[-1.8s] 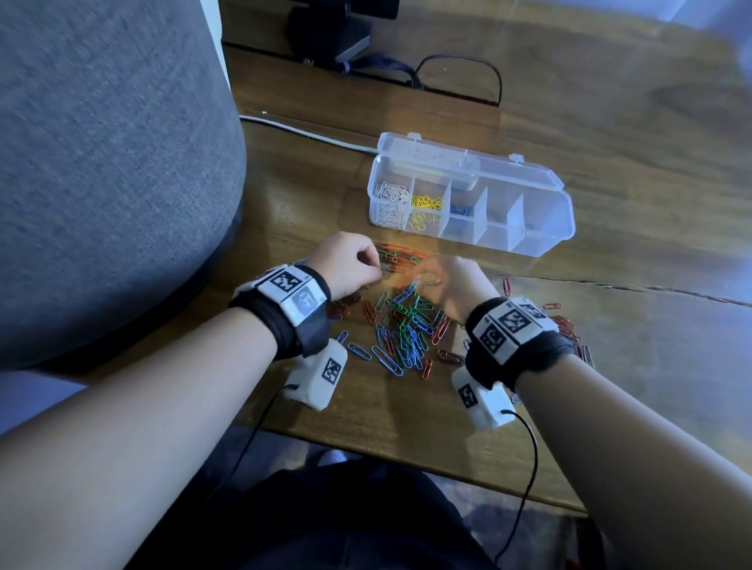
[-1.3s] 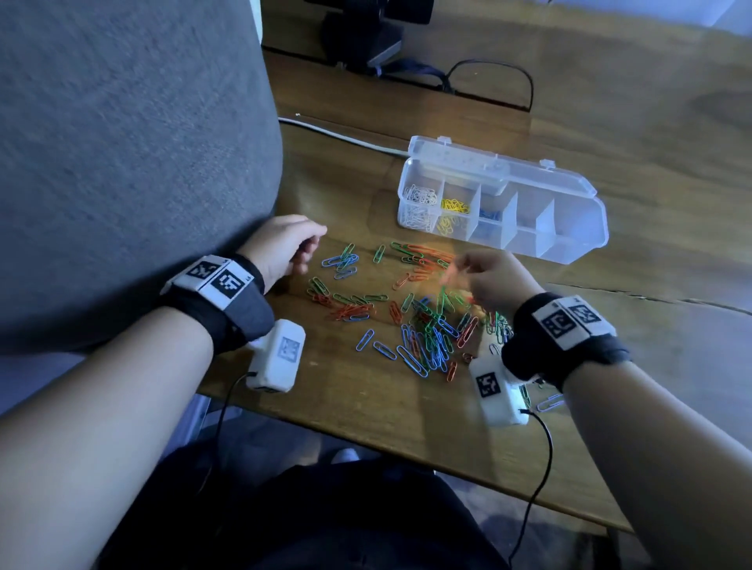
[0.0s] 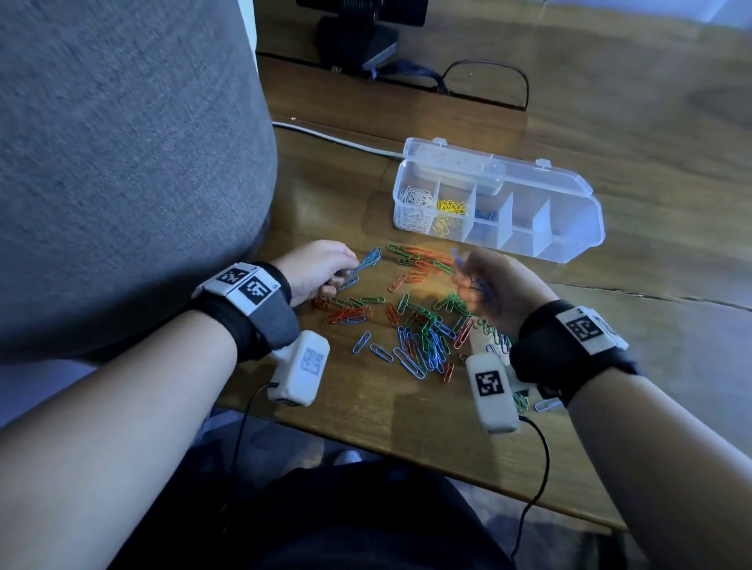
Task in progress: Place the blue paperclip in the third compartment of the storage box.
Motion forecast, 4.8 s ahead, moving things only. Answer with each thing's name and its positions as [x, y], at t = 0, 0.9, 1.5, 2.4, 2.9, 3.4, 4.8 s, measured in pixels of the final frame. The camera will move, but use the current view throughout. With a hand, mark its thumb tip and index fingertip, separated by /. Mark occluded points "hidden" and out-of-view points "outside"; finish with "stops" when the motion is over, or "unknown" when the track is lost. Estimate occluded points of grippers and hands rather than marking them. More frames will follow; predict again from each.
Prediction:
bunch of blue paperclips: [461, 262] [540, 206] hidden hidden hidden hidden hidden
bunch of blue paperclips: [367, 261] [396, 278] [390, 267] hidden hidden hidden hidden
blue paperclip: [348, 283] [348, 283] [348, 283] [348, 283] [354, 266] [360, 248] hidden
left hand: [352, 268]/[354, 270] [402, 271]/[406, 277] [383, 234]/[409, 259] [335, 244]/[332, 259] [355, 279]/[348, 279] [363, 263]/[380, 256] [481, 196]/[492, 188]
right hand: [455, 270]/[463, 271] [554, 157]/[523, 174] [466, 242]/[458, 245] [411, 269]/[416, 267] [409, 272]/[412, 271] [407, 272]/[410, 272] [554, 224]/[542, 219]

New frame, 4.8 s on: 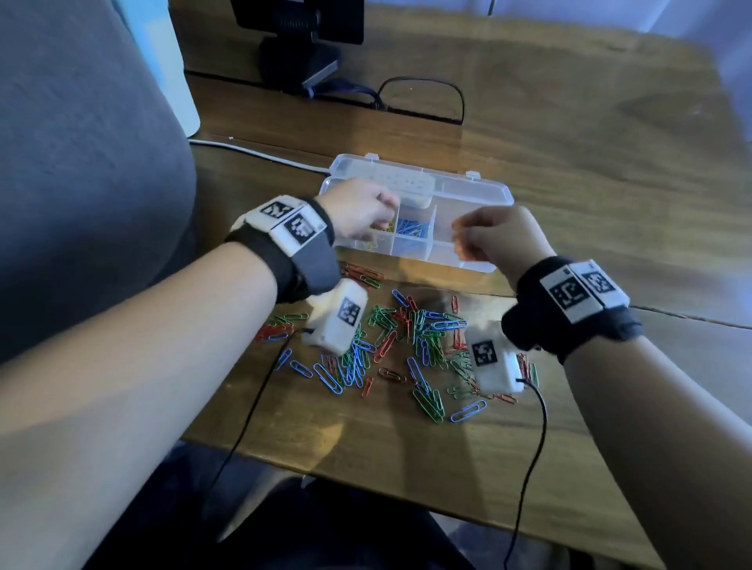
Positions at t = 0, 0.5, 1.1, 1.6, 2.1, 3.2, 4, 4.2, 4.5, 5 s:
blue paperclip: [302, 369] [302, 369] [302, 369] [302, 369] [302, 369] [301, 370] [243, 310] hidden hidden hidden
left hand: [390, 213]/[403, 205] [355, 330]/[352, 323] [319, 343]/[326, 339] [333, 379]/[330, 375] [279, 345]/[289, 345] [290, 351]/[281, 353] [242, 318]/[257, 325] [258, 324]/[259, 334] [266, 337]/[281, 332] [267, 355]/[286, 344]
right hand: [465, 237]/[455, 233] [418, 290]/[408, 294] [419, 290]/[411, 292] [366, 357]/[364, 356] [375, 351]/[366, 346] [341, 355]/[345, 351] [309, 366]/[314, 371] [343, 372]/[345, 355] [327, 355]/[321, 348] [308, 365]/[320, 356]

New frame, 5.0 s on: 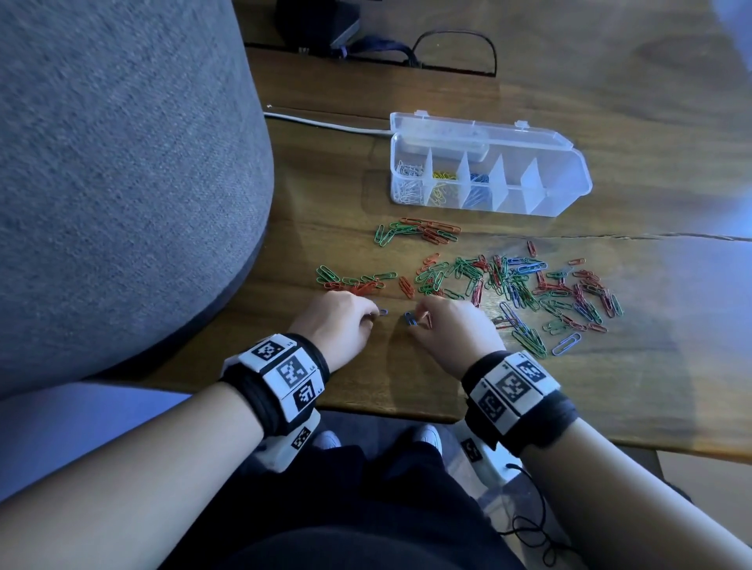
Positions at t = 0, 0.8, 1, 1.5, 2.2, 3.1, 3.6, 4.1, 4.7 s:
bunch of blue paperclips: hidden [520, 289] [562, 249] hidden hidden hidden hidden hidden hidden
left hand: [370, 313]/[381, 302] [385, 314]/[381, 319] [433, 254]/[445, 257] [499, 97]/[494, 147] [415, 316]/[412, 314] [412, 310]/[431, 292] [408, 317]/[435, 295] [391, 304]/[406, 303] [415, 301]/[420, 301]
right hand: [409, 320]/[414, 311] [502, 280]/[513, 274] [541, 236]/[539, 228] [556, 115]/[539, 135] [495, 306]/[486, 308] [489, 314]/[488, 301] [455, 321]/[455, 316] [477, 311]/[486, 310] [479, 308]/[476, 306]

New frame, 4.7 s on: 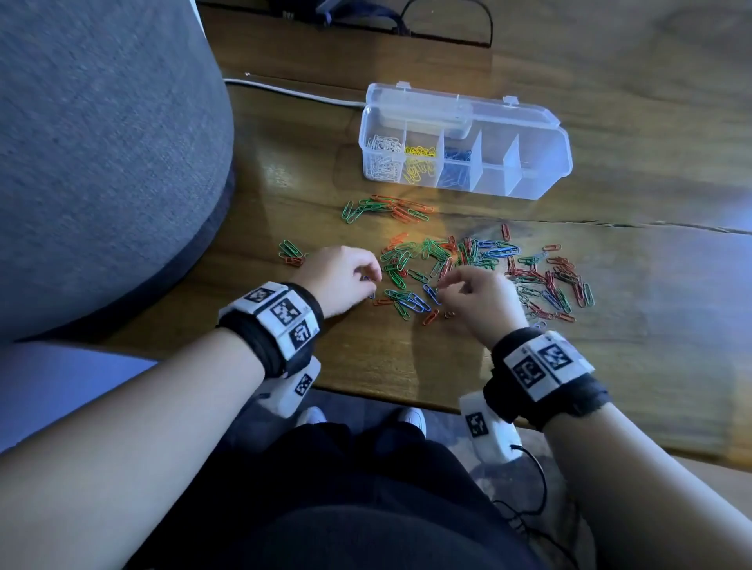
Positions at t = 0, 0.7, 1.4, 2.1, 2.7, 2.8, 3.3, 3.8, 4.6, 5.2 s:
bunch of blue paperclips: hidden hidden hidden hidden [408, 220] [421, 199] [434, 152] hidden hidden hidden
bunch of blue paperclips: hidden hidden hidden hidden [496, 246] [511, 211] [538, 172] hidden hidden hidden
left hand: [374, 280]/[380, 280] [361, 270]/[376, 270] [355, 264]/[370, 278] [389, 294]/[396, 297] [408, 218]/[411, 234] [419, 201]/[427, 211] [434, 142]/[453, 140] [454, 53]/[460, 112] [432, 251]/[465, 250] [479, 242]/[481, 249]
right hand: [441, 291]/[437, 288] [449, 283]/[459, 285] [444, 282]/[453, 283] [432, 298]/[426, 299] [490, 252]/[498, 244] [506, 231]/[518, 221] [524, 163]/[522, 149] [513, 74]/[482, 120] [513, 257]/[504, 254] [561, 247]/[553, 237]

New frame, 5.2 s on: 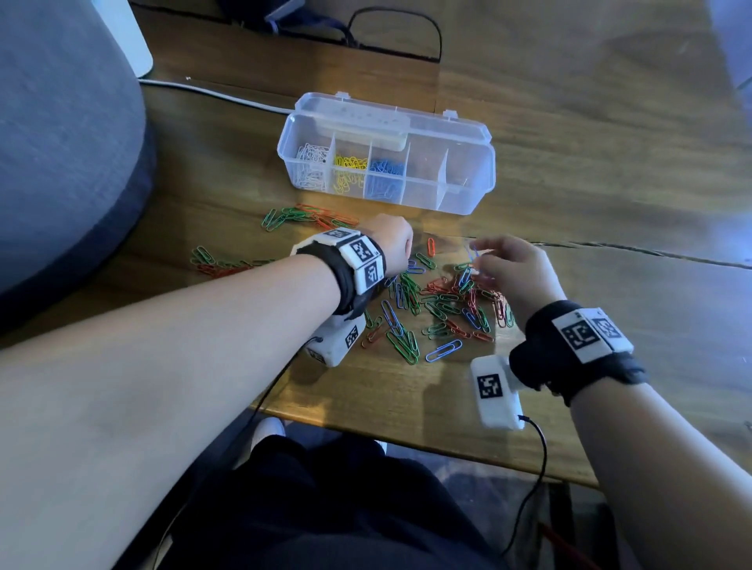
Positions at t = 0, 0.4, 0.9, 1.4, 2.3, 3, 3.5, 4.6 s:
bunch of blue paperclips: hidden [465, 267] hidden hidden [479, 293] [478, 309] [477, 320] hidden
bunch of blue paperclips: hidden [385, 241] [369, 244] [352, 248] hidden [385, 279] [314, 232] hidden
left hand: [401, 256]/[405, 263] [379, 248]/[385, 235] [390, 268]/[388, 269] [362, 249]/[360, 245] [388, 302]/[396, 307] [366, 281]/[383, 281] [333, 207]/[323, 228] [378, 101]/[383, 128]
right hand: [479, 264]/[469, 254] [465, 246]/[475, 258] [428, 238]/[433, 241] [429, 247]/[427, 246] [470, 283]/[477, 280] [440, 341]/[435, 340] [463, 300]/[474, 305] [419, 130]/[407, 141]

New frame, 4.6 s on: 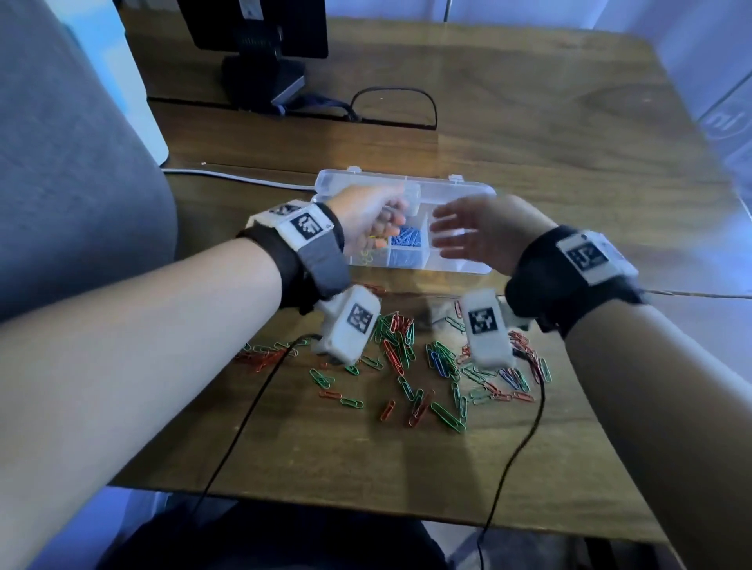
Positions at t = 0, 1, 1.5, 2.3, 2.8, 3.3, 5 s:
blue paperclip: hidden hidden [508, 378] [508, 378] [491, 386] [476, 382] hidden
left hand: [405, 188]/[412, 211] [431, 366]/[431, 363] [418, 362]/[434, 352] [461, 347]/[478, 355] [492, 376]/[493, 379] [464, 377]/[466, 378] unknown
right hand: [446, 211]/[433, 219] [520, 342]/[500, 333] [519, 335]/[514, 329] [527, 336]/[523, 340] [590, 354]/[610, 354] [513, 357]/[512, 362] [468, 335]/[475, 335]

